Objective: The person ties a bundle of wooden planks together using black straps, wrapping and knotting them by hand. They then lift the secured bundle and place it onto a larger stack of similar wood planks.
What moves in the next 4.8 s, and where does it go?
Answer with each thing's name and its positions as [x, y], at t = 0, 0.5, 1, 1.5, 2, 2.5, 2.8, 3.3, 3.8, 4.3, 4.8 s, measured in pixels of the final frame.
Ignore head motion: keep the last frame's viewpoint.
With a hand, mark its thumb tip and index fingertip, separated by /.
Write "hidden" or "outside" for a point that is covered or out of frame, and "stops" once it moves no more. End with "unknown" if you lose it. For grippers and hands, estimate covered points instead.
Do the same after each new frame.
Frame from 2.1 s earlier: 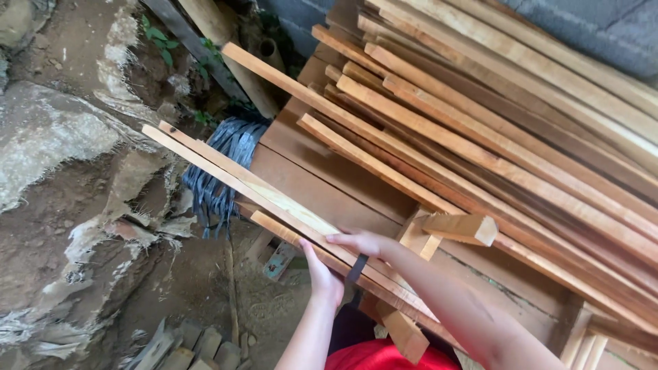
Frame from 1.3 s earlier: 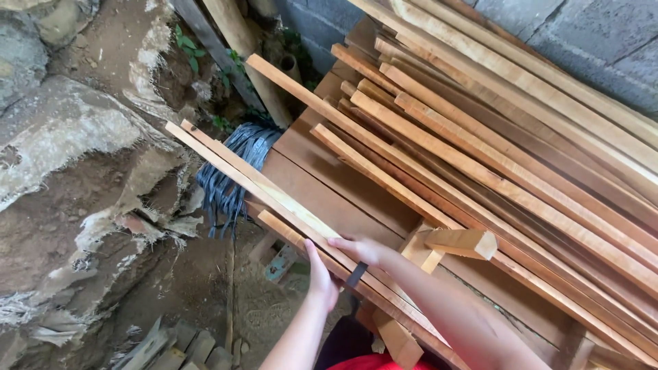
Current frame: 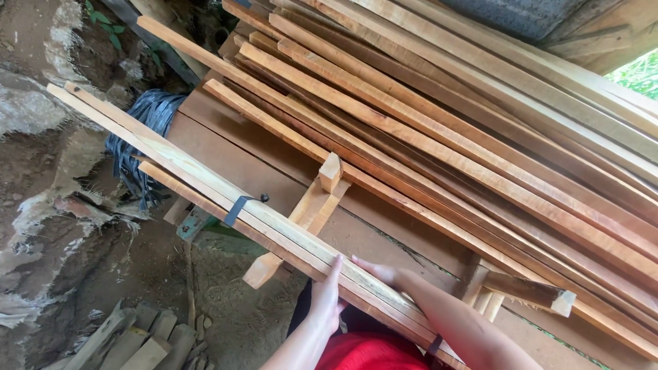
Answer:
bundle of wooden planks tied with two black straps: [337, 274] [347, 267] [349, 264] [356, 266] [367, 261] [383, 265] [396, 272] [406, 282] [387, 269] [365, 268] [359, 262]
left hand: [338, 258]/[330, 267] [358, 262]/[335, 273] [342, 276]/[347, 270] [375, 301]/[381, 267] [465, 316]/[470, 285] [519, 326]/[473, 300] [515, 328]/[482, 310] [541, 344]/[489, 316] [429, 319]/[438, 282] [401, 331]/[406, 301] [402, 329]/[407, 302]
right hand: [353, 259]/[352, 281] [369, 244]/[382, 259] [368, 261]/[393, 259] [377, 285]/[411, 267] [451, 333]/[433, 332] [503, 354]/[465, 330] [506, 361]/[466, 337] [506, 364]/[468, 344] [451, 312]/[452, 308] [398, 261]/[411, 269] [387, 257]/[399, 266]

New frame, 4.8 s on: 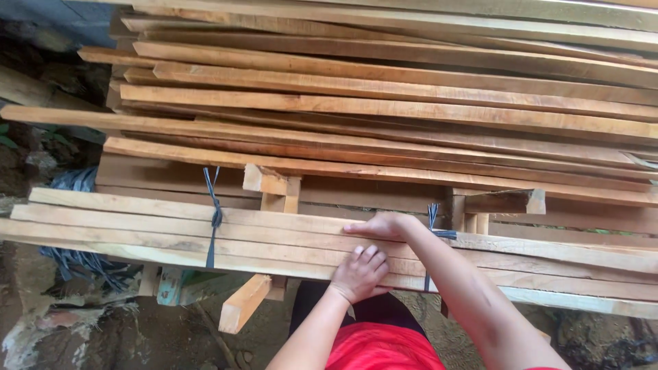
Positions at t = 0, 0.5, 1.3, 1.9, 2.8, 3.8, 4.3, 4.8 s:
bundle of wooden planks tied with two black straps: [324, 248] [318, 252] [266, 250] [249, 243] [286, 250] [322, 250] stops
left hand: [390, 288]/[383, 262] [301, 273]/[301, 253] [137, 254]/[168, 265] [140, 256]/[165, 256] [206, 308]/[216, 304] [288, 264]/[300, 270] stops
right hand: [345, 231]/[366, 231] [272, 241]/[277, 227] [127, 226]/[171, 201] [123, 233]/[173, 212] [288, 255]/[280, 228] [416, 256]/[430, 235] [418, 250]/[424, 216] [447, 263]/[450, 237]

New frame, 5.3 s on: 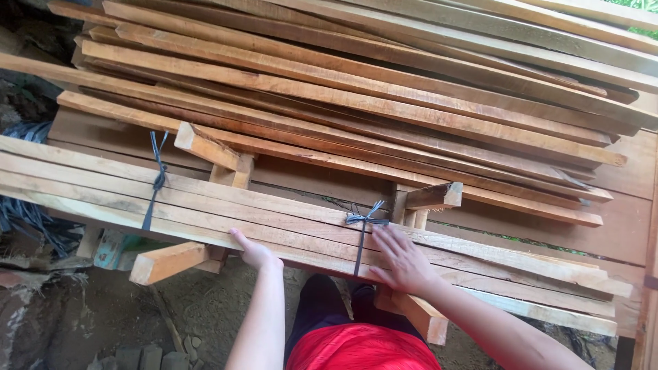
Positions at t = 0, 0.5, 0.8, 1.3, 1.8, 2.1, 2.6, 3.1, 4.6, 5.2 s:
bundle of wooden planks tied with two black straps: [263, 225] [262, 222] [264, 226] [260, 218] [258, 216] [260, 219] [256, 215] [254, 211] [261, 226] [255, 243]
left hand: [230, 230]/[243, 239] [229, 230]/[245, 239] [230, 231]/[245, 239] [267, 236]/[270, 246] [296, 234]/[306, 234] [298, 241]/[307, 243] [235, 221]/[251, 227] [231, 222]/[247, 224] [239, 233]/[245, 239] [226, 260]/[236, 250]
right hand: [372, 266]/[376, 232] [344, 237]/[355, 228] [343, 235]/[353, 226] [342, 231]/[352, 224] [340, 230]/[350, 219] [342, 231]/[353, 226] [285, 215]/[307, 203] [261, 211]/[287, 191] [350, 234]/[355, 229] [391, 266]/[415, 251]

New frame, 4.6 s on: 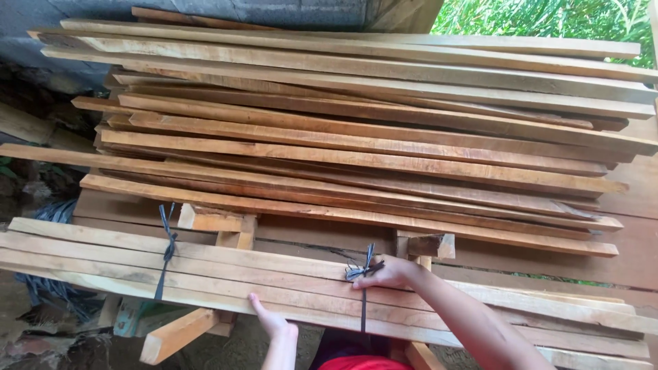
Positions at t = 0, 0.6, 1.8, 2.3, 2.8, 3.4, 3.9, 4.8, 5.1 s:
bundle of wooden planks tied with two black straps: [270, 285] [259, 314] outside outside outside outside outside outside outside
left hand: [249, 294]/[257, 297] [233, 333]/[246, 315] outside outside outside outside outside outside outside
right hand: [357, 290]/[363, 281] [392, 333]/[418, 312] outside outside outside outside outside outside outside

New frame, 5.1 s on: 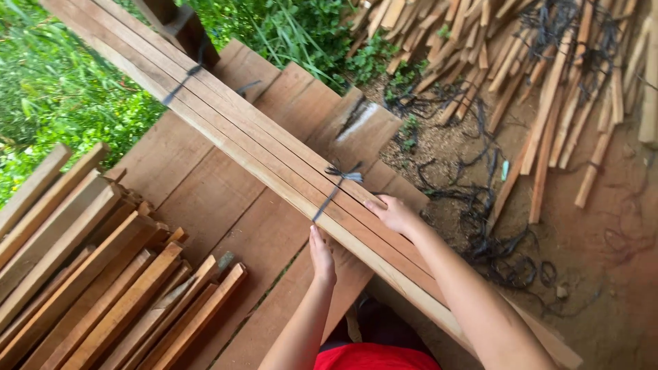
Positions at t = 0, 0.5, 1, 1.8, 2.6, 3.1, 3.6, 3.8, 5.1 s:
bundle of wooden planks tied with two black straps: [259, 144] [258, 130] [260, 123] [256, 121] [270, 135] [291, 137] [294, 148] stops
left hand: [313, 229]/[315, 227] [361, 241]/[354, 235] [416, 235]/[391, 239] [418, 239]/[392, 247] [419, 241]/[399, 244] [440, 250]/[419, 247] stops
right hand: [365, 203]/[381, 196] [430, 232]/[436, 222] [450, 227]/[453, 204] [450, 231]/[459, 213] [453, 234]/[455, 206] [456, 239]/[455, 209] stops

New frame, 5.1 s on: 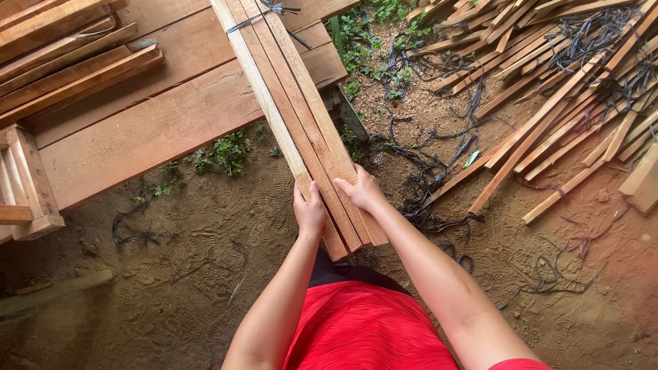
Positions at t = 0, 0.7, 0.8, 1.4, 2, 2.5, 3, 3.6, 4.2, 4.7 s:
bundle of wooden planks tied with two black straps: [239, 4] [235, 4] [234, 1] outside outside outside outside outside outside outside
left hand: [313, 182]/[304, 175] [313, 183]/[301, 177] [305, 185]/[293, 182] [296, 203]/[319, 200] [284, 189]/[306, 187] [295, 187]/[313, 191] [283, 182]/[295, 186] [179, 101]/[201, 113] [204, 57]/[219, 69] [206, 54]/[218, 65]
right hand: [333, 181]/[351, 165] [334, 182]/[349, 166] [334, 183]/[351, 169] [357, 178]/[359, 180] [360, 187]/[355, 190] [365, 189]/[365, 189] [367, 177]/[359, 188] [272, 109]/[304, 110] [242, 68]/[257, 89] [239, 61]/[251, 81]

